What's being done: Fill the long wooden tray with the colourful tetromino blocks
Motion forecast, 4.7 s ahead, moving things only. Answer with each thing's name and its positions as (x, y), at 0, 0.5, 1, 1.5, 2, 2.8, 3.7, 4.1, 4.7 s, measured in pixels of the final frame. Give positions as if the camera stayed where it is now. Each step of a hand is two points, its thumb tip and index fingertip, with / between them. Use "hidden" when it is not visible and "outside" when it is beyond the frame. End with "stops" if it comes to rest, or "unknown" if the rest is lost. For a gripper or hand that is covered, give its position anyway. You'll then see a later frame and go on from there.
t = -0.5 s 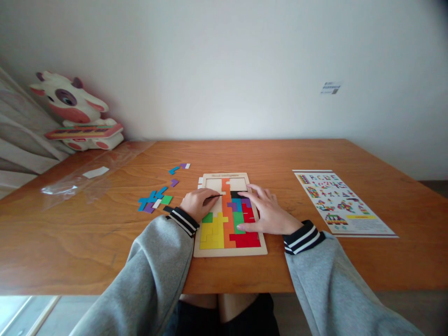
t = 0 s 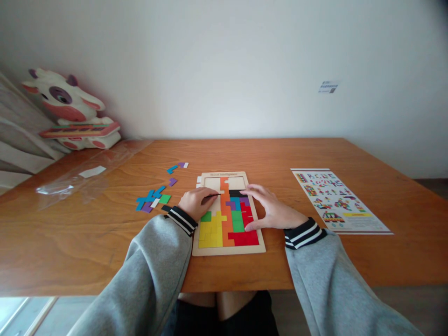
black bar block: (214, 195) (213, 196) (213, 196) (213, 195) (213, 196) (213, 196) (215, 200) (215, 200) (221, 201)
left hand: (216, 196)/(218, 196) (216, 196)/(218, 196) (216, 196)/(218, 196) (216, 196)/(218, 196) (216, 196)/(218, 196) (216, 197)/(218, 196) (219, 200)/(222, 200) (218, 200)/(223, 200) (223, 204)/(224, 200)
right hand: (247, 230)/(241, 193) (246, 227)/(241, 193) (245, 214)/(241, 193) (245, 226)/(241, 194) (244, 215)/(241, 194) (241, 203)/(242, 192) (246, 196)/(240, 193) (245, 197)/(239, 194) (230, 202)/(228, 197)

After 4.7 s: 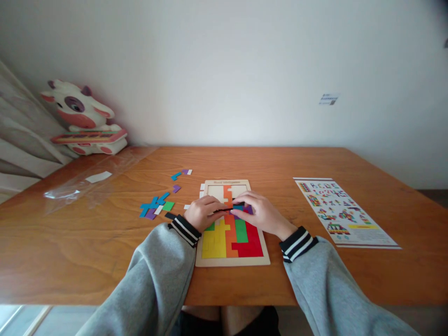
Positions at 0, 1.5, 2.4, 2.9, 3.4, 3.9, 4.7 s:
black bar block: (225, 210) (240, 198) stops
left hand: (226, 213)/(228, 209) (224, 209)/(227, 208) (191, 224)/(189, 214) (193, 218)/(186, 216) (190, 217)/(191, 210) (189, 217)/(193, 211) (155, 192)/(150, 197)
right hand: (234, 211)/(232, 206) (247, 194)/(241, 195) (249, 191)/(244, 189) (250, 187)/(246, 190) (250, 188)/(247, 191) (250, 188)/(247, 189) (253, 192)/(248, 186)

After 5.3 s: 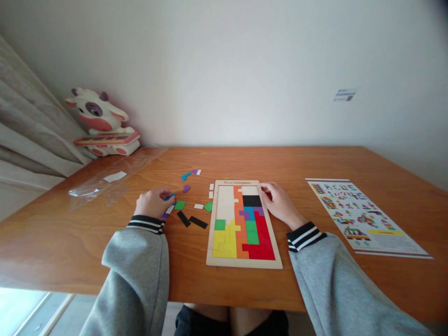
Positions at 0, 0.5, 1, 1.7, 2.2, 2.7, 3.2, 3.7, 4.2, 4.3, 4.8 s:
small purple block: (186, 189) (186, 189) (186, 189) (185, 188) (186, 188) (223, 187) (247, 183) (243, 188) (242, 187) (241, 188) hidden
blue L-shaped block: (170, 197) (175, 198) (179, 199) hidden hidden (181, 200) stops
left hand: (174, 197)/(170, 195) (180, 199)/(179, 195) (183, 199)/(178, 198) (186, 190)/(187, 186) (191, 190)/(189, 184) (227, 191)/(218, 183) (239, 190)/(242, 188) (238, 195)/(240, 193) stops
right hand: (263, 192)/(258, 187) (262, 192)/(258, 188) (262, 192)/(258, 187) (262, 192)/(257, 187) (261, 192)/(258, 187) (250, 192)/(247, 189) (248, 185)/(248, 187) (245, 186)/(244, 184) (245, 183)/(245, 184) (245, 184)/(244, 184) (242, 186)/(242, 187)

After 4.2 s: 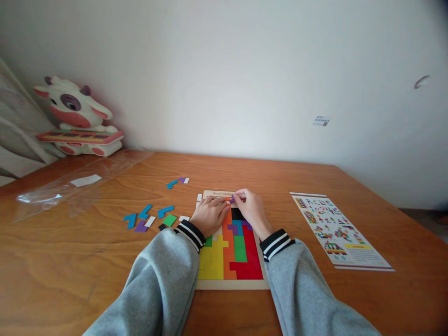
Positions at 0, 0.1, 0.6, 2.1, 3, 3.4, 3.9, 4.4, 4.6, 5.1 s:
black bar block: hidden hidden hidden hidden (183, 237) (187, 233) (228, 207) (236, 204) (238, 208) (240, 213)
left hand: (228, 208)/(229, 205) (228, 208)/(230, 205) (228, 208)/(230, 206) (219, 198)/(222, 198) (174, 238)/(183, 235) (182, 233)/(187, 235) (238, 207)/(232, 207) (233, 207)/(233, 204) (231, 211)/(235, 208) (232, 216)/(235, 213)
right hand: (234, 195)/(234, 196) (234, 196)/(234, 196) (232, 198)/(231, 199) (246, 198)/(242, 194) (251, 193)/(250, 191) (252, 192)/(250, 191) (238, 206)/(234, 206) (244, 205)/(240, 206) (246, 206)/(244, 208) (245, 209)/(244, 212)

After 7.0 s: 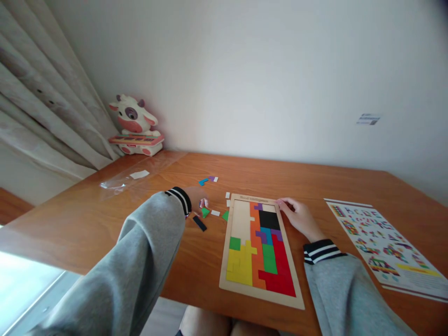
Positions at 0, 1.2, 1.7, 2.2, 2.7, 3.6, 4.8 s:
green square block: (205, 212) (268, 205) stops
small white block: (227, 195) (227, 195) (227, 195) (227, 195) (227, 195) (228, 195) (256, 209)
left hand: (199, 214)/(205, 210) (265, 202)/(266, 202) (261, 213)/(265, 210) (262, 215)/(265, 212) (261, 216)/(264, 212) (225, 196)/(231, 195) (259, 214)/(256, 208)
right hand: (280, 201)/(276, 204) (273, 202)/(268, 201) (272, 202)/(270, 202) (270, 203)/(268, 203) (282, 194)/(276, 196) (280, 196)/(276, 197) (259, 214)/(258, 212)

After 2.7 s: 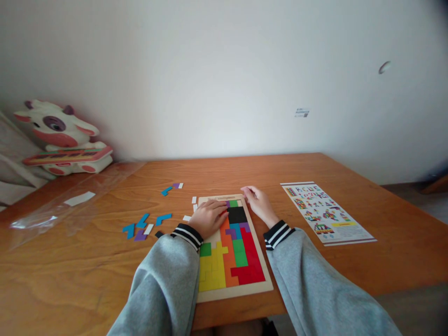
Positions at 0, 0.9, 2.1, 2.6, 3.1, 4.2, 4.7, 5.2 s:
small white block: (194, 200) (193, 201) (220, 209) (239, 200) (240, 202) (240, 202) hidden hidden
left hand: (227, 214)/(230, 210) (191, 203)/(197, 200) (224, 214)/(220, 208) (219, 210)/(220, 208) (220, 212)/(221, 210) (222, 214)/(224, 210) stops
right hand: (243, 189)/(239, 191) (242, 191)/(239, 192) (222, 213)/(222, 212) (240, 197)/(239, 197) (240, 201)/(239, 202) stops

